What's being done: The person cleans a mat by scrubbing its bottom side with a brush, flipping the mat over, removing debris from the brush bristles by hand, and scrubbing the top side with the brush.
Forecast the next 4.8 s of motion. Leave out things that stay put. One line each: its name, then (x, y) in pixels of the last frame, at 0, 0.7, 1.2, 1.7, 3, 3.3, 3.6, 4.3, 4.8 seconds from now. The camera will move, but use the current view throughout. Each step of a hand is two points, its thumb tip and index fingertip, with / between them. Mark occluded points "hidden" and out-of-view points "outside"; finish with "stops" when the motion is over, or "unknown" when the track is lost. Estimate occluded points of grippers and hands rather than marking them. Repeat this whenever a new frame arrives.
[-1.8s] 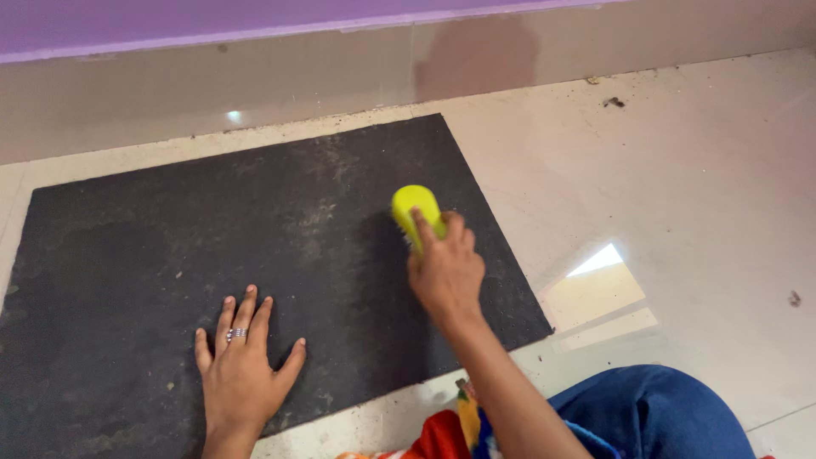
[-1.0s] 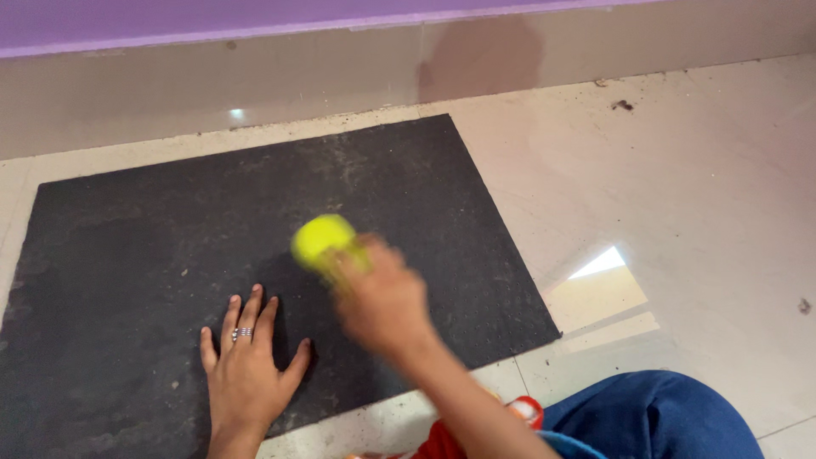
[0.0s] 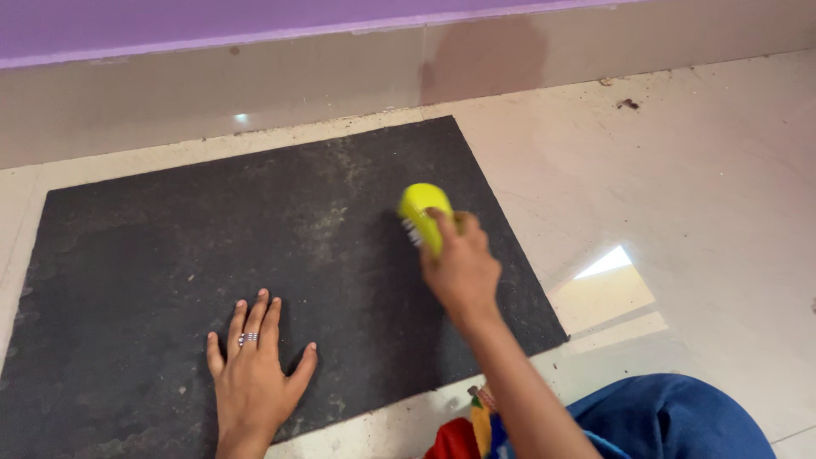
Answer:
yellow-green scrub brush: (427, 215) (403, 214) (328, 255) (318, 259) (333, 250) (427, 213) (364, 231) (393, 220) (343, 244)
black rectangular mat: (269, 288) (272, 307) (275, 303) (270, 296) stops
left hand: (308, 347)/(273, 302) (299, 331)/(259, 289) (302, 325)/(263, 281) stops
right hand: (426, 248)/(432, 211) (404, 250)/(403, 220) (342, 292)/(323, 264) (332, 298)/(312, 266) (347, 287)/(332, 258) (423, 243)/(426, 209) (365, 272)/(356, 243) (393, 250)/(391, 221) (349, 278)/(341, 254)

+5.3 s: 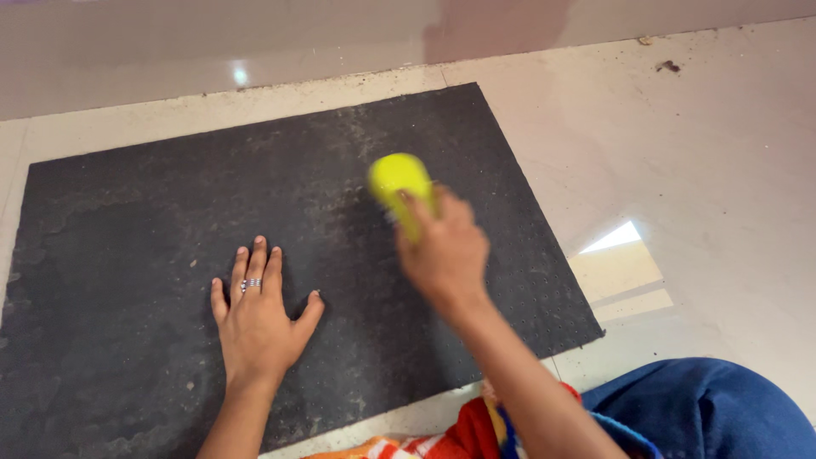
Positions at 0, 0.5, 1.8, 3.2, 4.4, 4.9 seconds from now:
yellow-green scrub brush: (404, 189) (449, 178) (391, 196) (430, 181) (415, 186) (395, 193)
right hand: (402, 228)/(404, 192) (444, 211)/(453, 175) (398, 225)/(400, 191) (426, 214)/(429, 184) (414, 225)/(415, 193) (401, 231)/(398, 202)

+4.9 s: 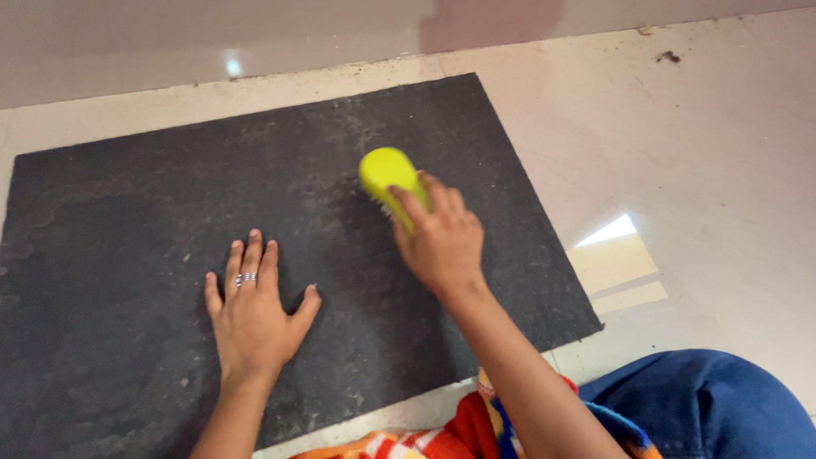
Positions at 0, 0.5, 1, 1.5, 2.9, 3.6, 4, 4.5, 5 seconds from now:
yellow-green scrub brush: (393, 182) (351, 204) (385, 183) (393, 186) (393, 182) (324, 218) (321, 215) (455, 143) (412, 151)
black rectangular mat: (274, 258) (274, 258) (274, 258) (274, 258) (274, 258) (293, 268) (288, 273) (284, 266) (282, 266)
left hand: (309, 290)/(268, 246) (309, 289)/(269, 244) (309, 289)/(269, 246) (311, 292)/(269, 245) (310, 290)/(250, 238) (308, 272)/(276, 253) (314, 243)/(271, 226) (305, 241)/(272, 224) (301, 245)/(269, 226)
right hand: (399, 221)/(396, 191) (364, 238)/(358, 208) (390, 221)/(389, 190) (396, 222)/(396, 189) (389, 221)/(385, 188) (336, 260)/(322, 225) (340, 269)/(318, 223) (449, 182)/(453, 133) (415, 188)/(410, 154)

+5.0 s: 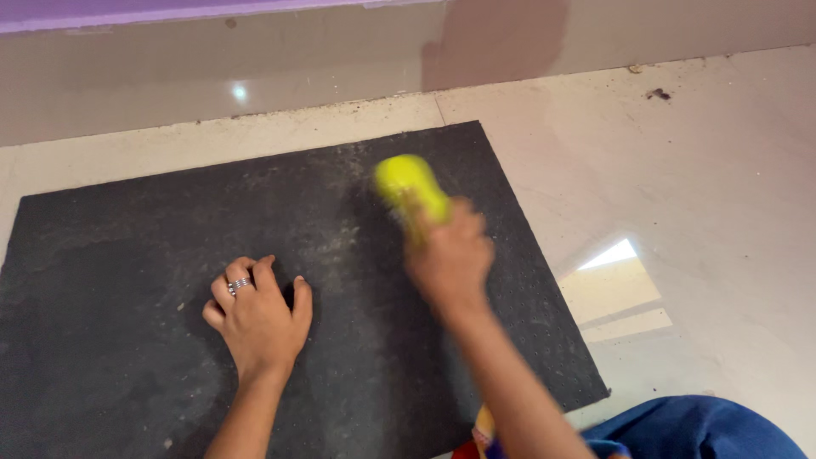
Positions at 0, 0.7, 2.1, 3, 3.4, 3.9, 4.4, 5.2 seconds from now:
yellow-green scrub brush: (412, 191) (437, 183) (430, 123) (456, 122) (471, 141) (385, 175) (341, 176) (414, 176)
right hand: (415, 227)/(410, 194) (431, 222)/(439, 177) (436, 155)/(431, 117) (458, 157)/(456, 118) (466, 181)/(458, 137) (400, 216)/(384, 176) (357, 216)/(338, 178) (429, 218)/(412, 180)

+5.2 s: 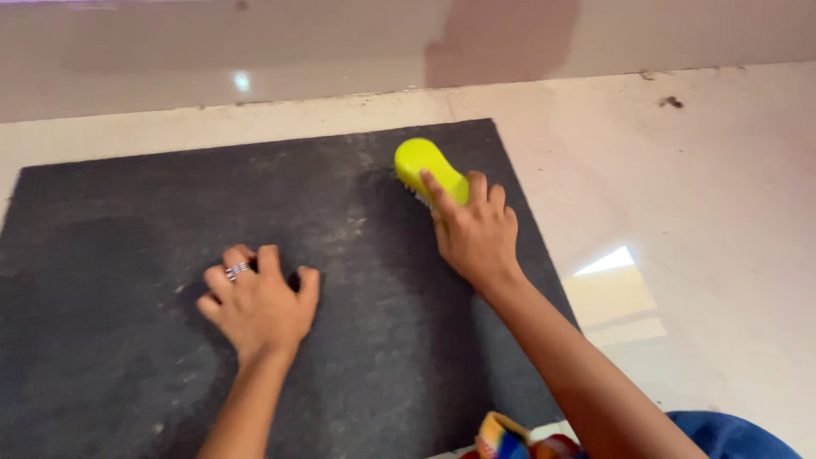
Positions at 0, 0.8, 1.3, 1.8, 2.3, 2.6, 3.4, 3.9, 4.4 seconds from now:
yellow-green scrub brush: (431, 173) (464, 188) (418, 227) (522, 172) (474, 177) (443, 209) (474, 268) (562, 219) (505, 240)
black rectangular mat: (282, 284) (270, 280) (270, 281) (273, 281) (269, 276) (265, 270) (256, 279) stops
left hand: (299, 270)/(271, 260) (295, 266)/(266, 253) (294, 263)/(266, 248) (292, 268)/(265, 248) (345, 295)/(297, 254) (341, 283)/(292, 245) (353, 330)/(316, 264) (350, 330)/(314, 270) (350, 329)/(308, 270)
right hand: (442, 218)/(428, 178) (472, 229)/(463, 194) (437, 265)/(428, 220) (513, 206)/(521, 166) (469, 214)/(469, 167) (454, 244)/(452, 192) (488, 315)/(488, 243) (550, 250)/(581, 205) (488, 265)/(525, 209)

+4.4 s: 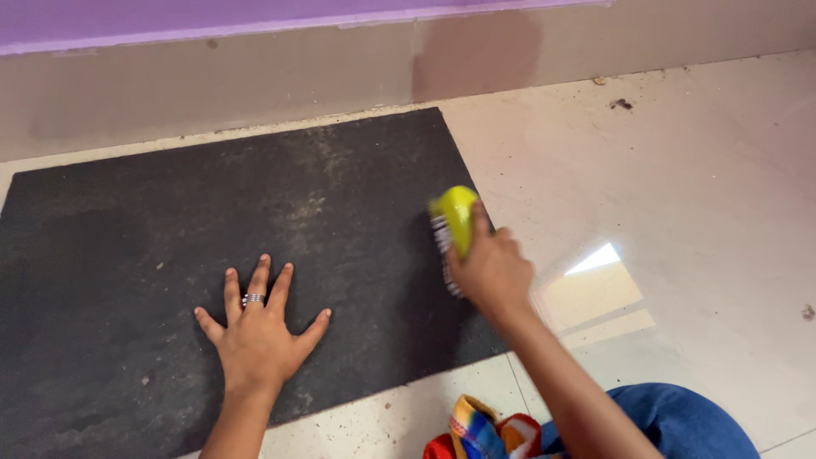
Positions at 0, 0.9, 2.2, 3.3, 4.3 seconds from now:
yellow-green scrub brush: (458, 226) (407, 237) (353, 279) (388, 247) (473, 216)
right hand: (445, 249)/(473, 198) (411, 272)/(422, 217) (369, 318)/(360, 260) (394, 286)/(402, 234) (464, 244)/(482, 198)

